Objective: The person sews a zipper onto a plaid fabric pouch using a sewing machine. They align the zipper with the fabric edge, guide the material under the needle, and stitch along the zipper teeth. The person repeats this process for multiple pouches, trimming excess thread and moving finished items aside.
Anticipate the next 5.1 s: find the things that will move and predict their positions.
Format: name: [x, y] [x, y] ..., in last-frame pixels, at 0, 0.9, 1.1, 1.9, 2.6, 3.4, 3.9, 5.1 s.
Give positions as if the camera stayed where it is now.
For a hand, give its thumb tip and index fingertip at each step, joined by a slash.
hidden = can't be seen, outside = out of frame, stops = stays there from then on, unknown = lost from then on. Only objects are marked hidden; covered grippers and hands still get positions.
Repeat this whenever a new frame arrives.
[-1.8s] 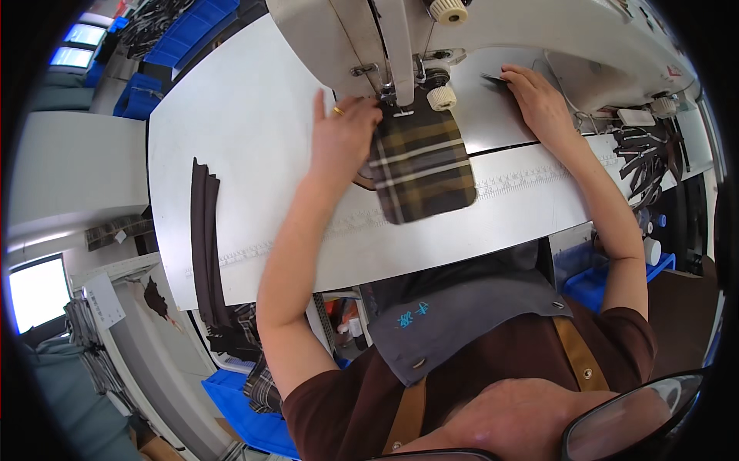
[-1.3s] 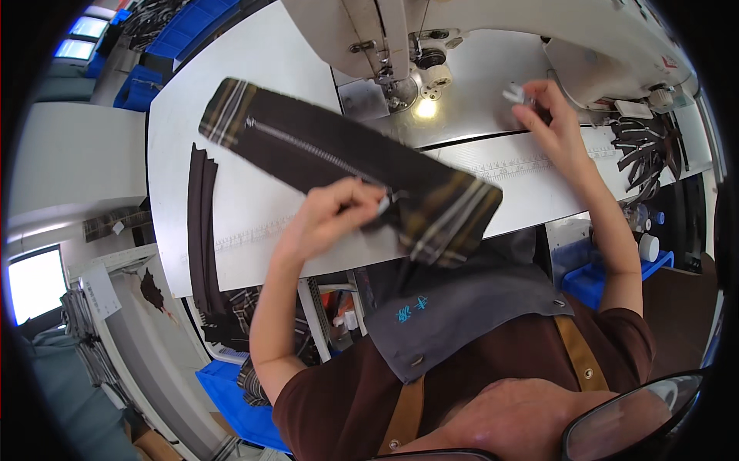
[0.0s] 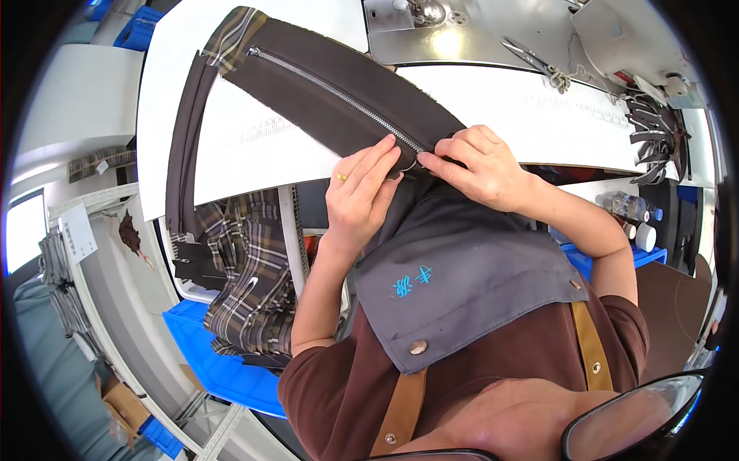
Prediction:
plaid pouch panel with sewn-in zipper: [346, 101] [356, 95] [347, 91] [194, 318] hidden hidden hidden hidden
plaid fabric panel with zipper slot: hidden hidden hidden hidden [277, 249] [306, 165] [387, 96] [436, 90]
left hand: [396, 176]/[398, 149] [376, 193]/[386, 133] [301, 134]/[283, 110] [147, 348]/[145, 325] [276, 236]/[265, 232] outside [343, 22]/[327, 23] [422, 66]/[416, 34]
right hand: [445, 177]/[432, 159] [493, 183]/[506, 168] [466, 143]/[455, 103] [511, 87]/[496, 54] [544, 47]/[537, 33] [354, 182]/[334, 103] [447, 118]/[426, 82] [463, 16]/[468, 13]

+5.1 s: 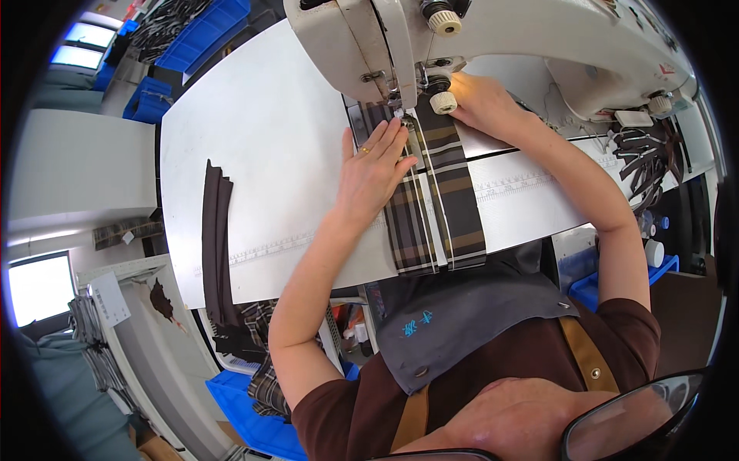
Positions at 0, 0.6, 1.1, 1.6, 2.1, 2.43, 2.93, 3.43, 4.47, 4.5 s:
plaid fabric panel with zipper slot: [430, 179] [407, 180] [405, 167] [410, 167] [415, 163] [415, 163] [415, 163] [415, 163] [412, 184] [412, 183]
brown zipper with metal teeth: hidden hidden hidden [661, 183] [505, 255] [466, 267] [426, 222] [443, 189] [436, 191] [436, 190]
left hand: [413, 161]/[403, 129] [392, 158]/[389, 131] [388, 155]/[385, 129] [398, 160]/[397, 129] [463, 297]/[467, 296] [452, 312]/[465, 293] [435, 252]/[452, 232] [409, 191]/[418, 181] [396, 150]/[404, 133] [396, 150]/[404, 132]
right hand: [443, 98]/[448, 93] [569, 172]/[566, 158] [654, 176]/[657, 165] [668, 171]/[667, 161] [512, 255]/[514, 246] [476, 295]/[449, 255] [437, 188]/[420, 180] [443, 143]/[433, 134] [434, 145]/[421, 133] [434, 146]/[421, 132]

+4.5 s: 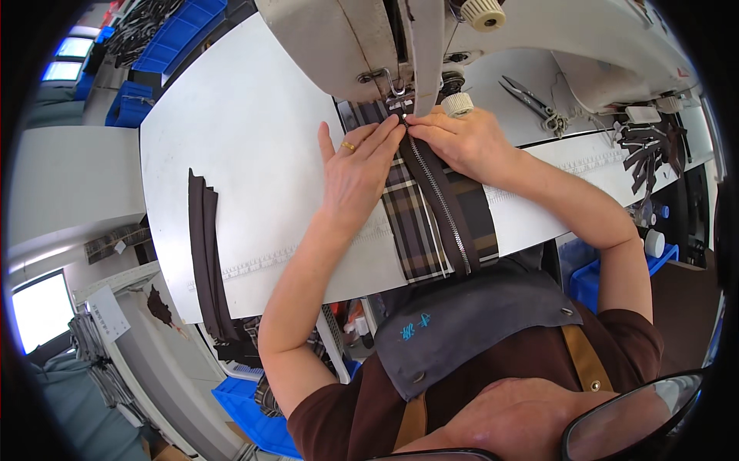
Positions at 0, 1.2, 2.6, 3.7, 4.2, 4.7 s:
plaid fabric panel with zipper slot: [410, 184] [416, 163] [414, 169] [409, 182] [449, 188] [451, 186]
dark brown fabric strip: hidden [203, 263] [201, 277] [375, 298] [396, 230] [396, 220]
left hand: [390, 148]/[398, 129] [282, 187]/[282, 175] [186, 207]/[184, 207] [339, 289]/[362, 256] [370, 163]/[392, 137] [386, 150]/[402, 124]
right hand: [432, 142]/[417, 129] [433, 131]/[423, 115] [430, 131]/[418, 115] [423, 141]/[415, 121] stops

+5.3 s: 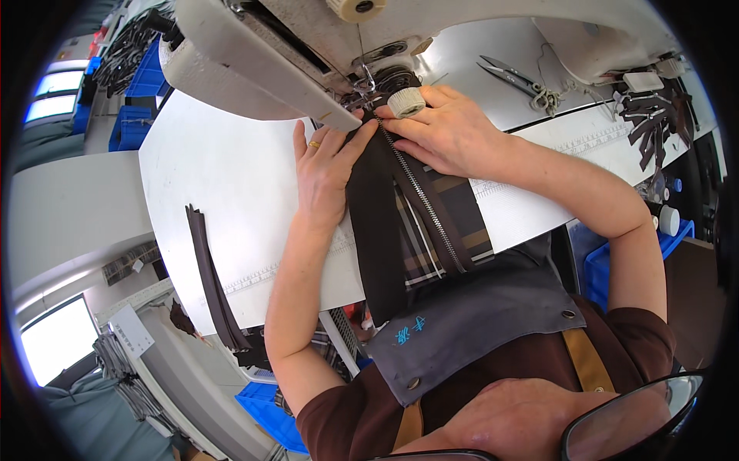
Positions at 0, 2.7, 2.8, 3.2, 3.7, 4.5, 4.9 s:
plaid fabric panel with zipper slot: [439, 184] [430, 167] [430, 166] [436, 167] stops
left hand: [358, 152]/[372, 122] [392, 168]/[379, 119] [392, 169]/[379, 118] [398, 168]/[382, 117] [398, 169]/[384, 117] unknown

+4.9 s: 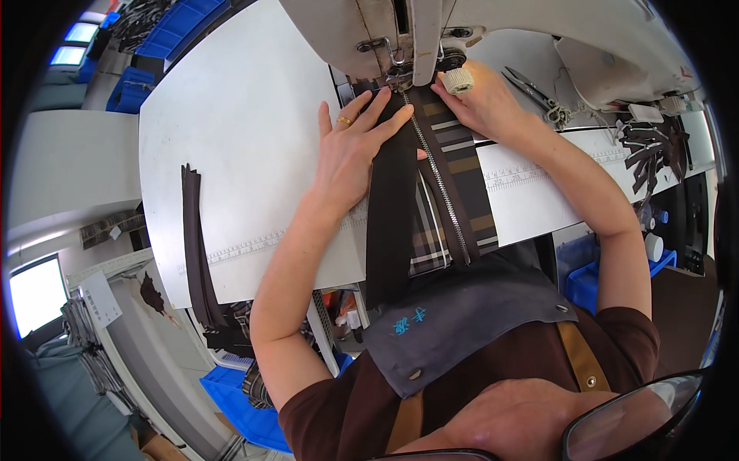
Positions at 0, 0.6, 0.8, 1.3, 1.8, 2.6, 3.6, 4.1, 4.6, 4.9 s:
plaid fabric panel with zipper slot: [450, 161] [452, 163] [451, 162] [452, 163] [451, 158] [455, 185] stops
dark brown fabric strip: [391, 205] [391, 204] [391, 203] [391, 204] [394, 202] [399, 195] [405, 196] stops
left hand: [419, 153]/[408, 106] [416, 155]/[411, 111] [415, 155]/[410, 112] [409, 154]/[411, 109] [395, 207]/[405, 172] [406, 248]/[413, 231] [425, 257]/[428, 236] [414, 263]/[430, 238] [416, 263]/[433, 239] [410, 263]/[431, 239]
right hand: [435, 87]/[445, 83] [443, 108]/[415, 93] [441, 108]/[416, 94] [444, 111]/[406, 92] [488, 139]/[474, 99] [463, 257]/[445, 238] [464, 264]/[445, 251] [472, 269]/[462, 269] [458, 280]/[450, 273] [465, 283]/[454, 273]

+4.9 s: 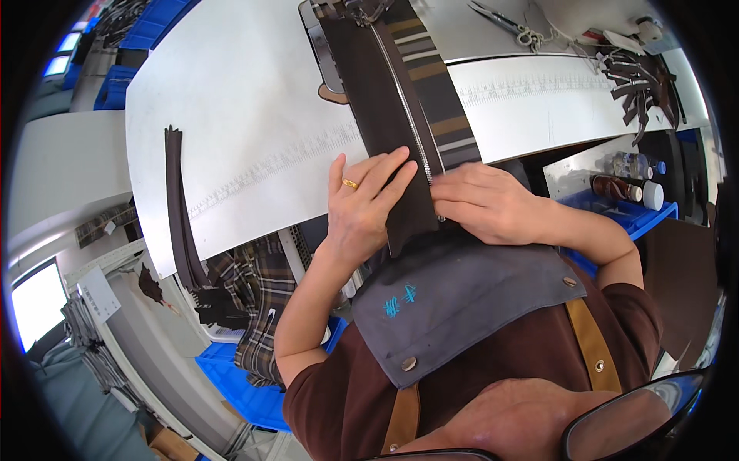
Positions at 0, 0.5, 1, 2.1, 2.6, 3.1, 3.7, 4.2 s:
plaid fabric panel with zipper slot: [434, 109] [428, 102] [428, 97] [427, 90] [418, 74] [407, 104] [397, 88] [396, 86]
brown zipper with metal teeth: [412, 118] [406, 109] [407, 109] [406, 106] [396, 78] [384, 52] [380, 45] [380, 48]
dark brown fabric strip: [386, 124] [380, 114] [385, 123] [386, 121] [377, 82] [360, 51] [348, 36] [347, 33]
left hand: [391, 195]/[411, 165] [366, 159]/[394, 135] [363, 50]/[380, 39] [381, 91]/[368, 57] [384, 94]/[370, 58] [382, 90]/[372, 56] [363, 62]/[372, 46] [361, 62]/[369, 44]
right hand: [453, 213]/[439, 199] [453, 188]/[430, 169] [453, 188]/[430, 171] [444, 186]/[422, 157] [435, 145]/[414, 119] [409, 85]/[394, 68] [416, 63]/[390, 48] [409, 56]/[391, 47]

